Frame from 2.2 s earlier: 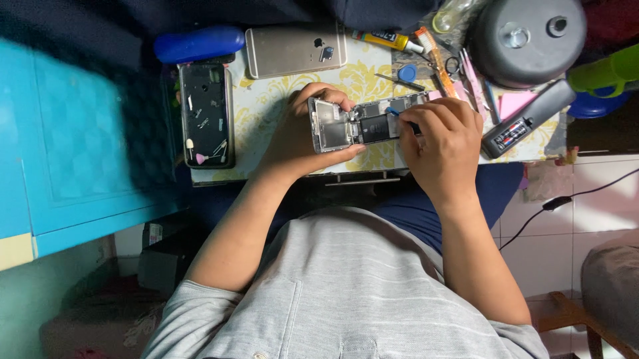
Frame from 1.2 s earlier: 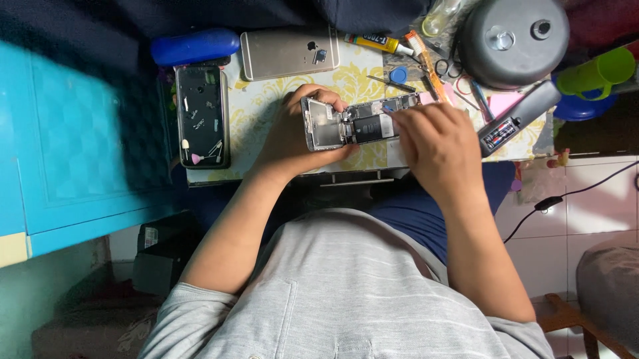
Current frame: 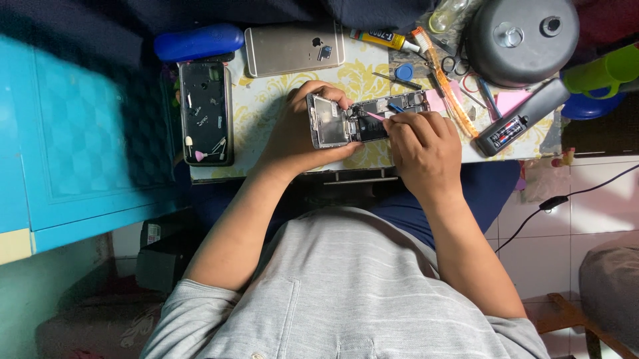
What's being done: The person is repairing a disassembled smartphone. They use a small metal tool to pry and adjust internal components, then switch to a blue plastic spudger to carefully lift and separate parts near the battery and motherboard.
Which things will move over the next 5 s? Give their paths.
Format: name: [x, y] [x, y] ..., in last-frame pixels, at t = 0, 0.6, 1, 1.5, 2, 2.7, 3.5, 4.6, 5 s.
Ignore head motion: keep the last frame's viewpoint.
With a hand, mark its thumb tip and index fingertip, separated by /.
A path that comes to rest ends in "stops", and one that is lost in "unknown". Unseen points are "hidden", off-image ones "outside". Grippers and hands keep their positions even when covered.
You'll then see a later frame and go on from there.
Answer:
blue plastic spudger: [397, 110] [397, 110] [397, 110] [397, 110] [418, 115] [372, 120] [377, 112] [377, 118] [376, 119]
pink metal tweezers: [379, 118] [354, 46] [346, 35] [486, 71] [484, 90] stops
small metal connector bracket: hidden [332, 41] [322, 31] [328, 32] stops
right hand: [387, 123]/[393, 128] [369, 50]/[377, 65] [367, 46]/[367, 57] [498, 80]/[498, 72] [413, 125]/[420, 120] [380, 121]/[384, 122] [375, 125]/[377, 121] [371, 133]/[373, 132] [367, 132]/[371, 132]

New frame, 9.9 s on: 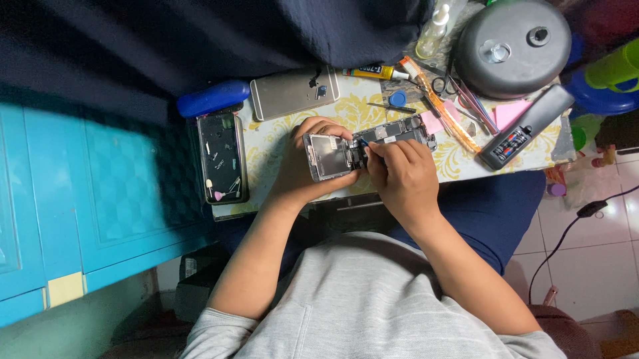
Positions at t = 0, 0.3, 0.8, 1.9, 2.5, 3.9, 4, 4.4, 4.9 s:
opened smartphone with raised screen: [361, 150] [362, 150] [362, 150] [351, 155] [349, 154] [350, 154] [350, 154] [349, 152] [353, 150]
blue plastic spudger: [366, 146] [366, 146] [373, 142] [381, 138] [365, 140] [363, 138] hidden hidden hidden
right hand: [372, 153]/[375, 152] [372, 154]/[375, 154] [381, 145]/[380, 149] [373, 140]/[367, 137] [371, 139]/[370, 143] [368, 138]/[369, 139] [372, 138]/[372, 138] [371, 141]/[373, 138] [373, 134]/[371, 135]

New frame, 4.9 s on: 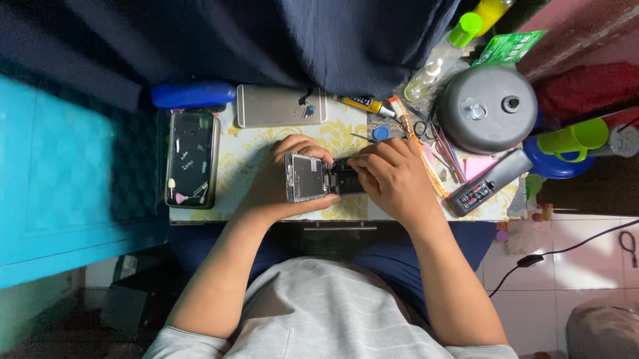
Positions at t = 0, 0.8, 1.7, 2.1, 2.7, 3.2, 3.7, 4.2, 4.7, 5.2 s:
opened smartphone with raised screen: [336, 177] [332, 177] [336, 178] [343, 176] [345, 175] [354, 174] stops
blue plastic spudger: hidden hidden hidden [350, 178] [343, 169] [345, 174] [350, 174] [350, 175] [345, 173] [364, 185]
right hand: [356, 165]/[355, 166] [356, 166]/[354, 166] [355, 170]/[351, 168] [354, 181]/[348, 175] [355, 187]/[350, 172] [357, 191]/[347, 183] [361, 190]/[351, 180] [358, 188]/[350, 178] [352, 198]/[342, 185] [362, 184]/[361, 180]

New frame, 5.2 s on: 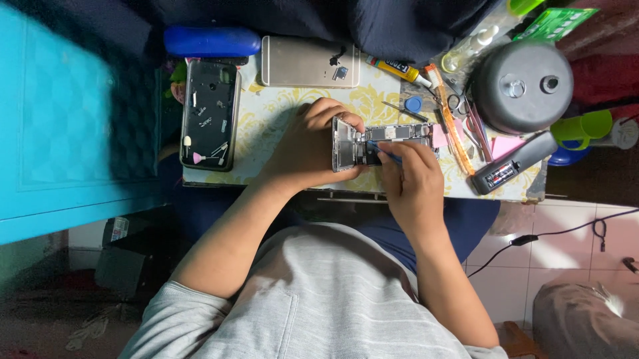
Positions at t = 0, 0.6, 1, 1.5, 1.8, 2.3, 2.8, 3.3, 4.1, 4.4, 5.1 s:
opened smartphone with raised screen: [376, 145] [370, 144] [368, 144] [367, 143] [366, 143] [367, 142] [364, 143] [363, 145] [365, 145] [363, 145] [247, 117]
blue plastic spudger: [386, 154] [394, 132] [395, 131] [384, 147] [396, 138] [379, 149] [395, 139] [382, 146] [382, 145] [386, 139] [403, 123]
left hand: [360, 166]/[358, 135] [359, 167]/[359, 132] [358, 170]/[358, 135] [358, 167]/[357, 133] [358, 166]/[357, 132] [357, 167]/[357, 133] [357, 170]/[357, 133] [354, 171]/[355, 134] [356, 168]/[356, 133] [356, 169]/[356, 135] [269, 138]/[237, 100]
right hand: [384, 152]/[384, 147] [387, 131]/[395, 135] [384, 133]/[386, 133] [379, 146]/[379, 144] [382, 137]/[383, 135] [377, 150]/[377, 148] [383, 137]/[386, 142] [376, 146]/[377, 143] [382, 151]/[380, 150] [384, 143]/[382, 139] [458, 211]/[458, 209]

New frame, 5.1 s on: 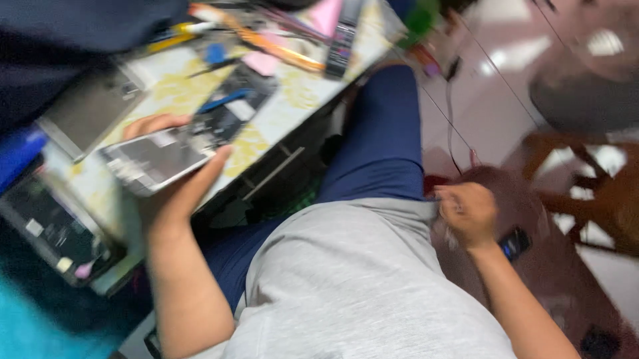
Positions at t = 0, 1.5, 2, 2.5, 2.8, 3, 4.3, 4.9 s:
opened smartphone with raised screen: [200, 135] [304, 123] [315, 123] [317, 124] [318, 126] [310, 128] [302, 128] [306, 125]
blue plastic spudger: [223, 101] [223, 101] [223, 101] [223, 101] [223, 101] [332, 117] [337, 111] [332, 118]
smartphone with lit timer screen: [512, 244] [530, 20] outside [476, 0] [484, 2] stops
left hand: [226, 150]/[187, 121] [308, 149]/[288, 112] [310, 153]/[297, 115] [310, 154]/[298, 115] [312, 154]/[298, 117] [307, 159]/[291, 118] [309, 154]/[294, 115] [309, 154]/[300, 116]
right hand: [439, 190]/[439, 188] [504, 66]/outside [457, 44]/outside [458, 53]/outside [378, 93]/[381, 81] [355, 110]/[355, 104] [334, 107]/[335, 112] [323, 117]/[331, 122]

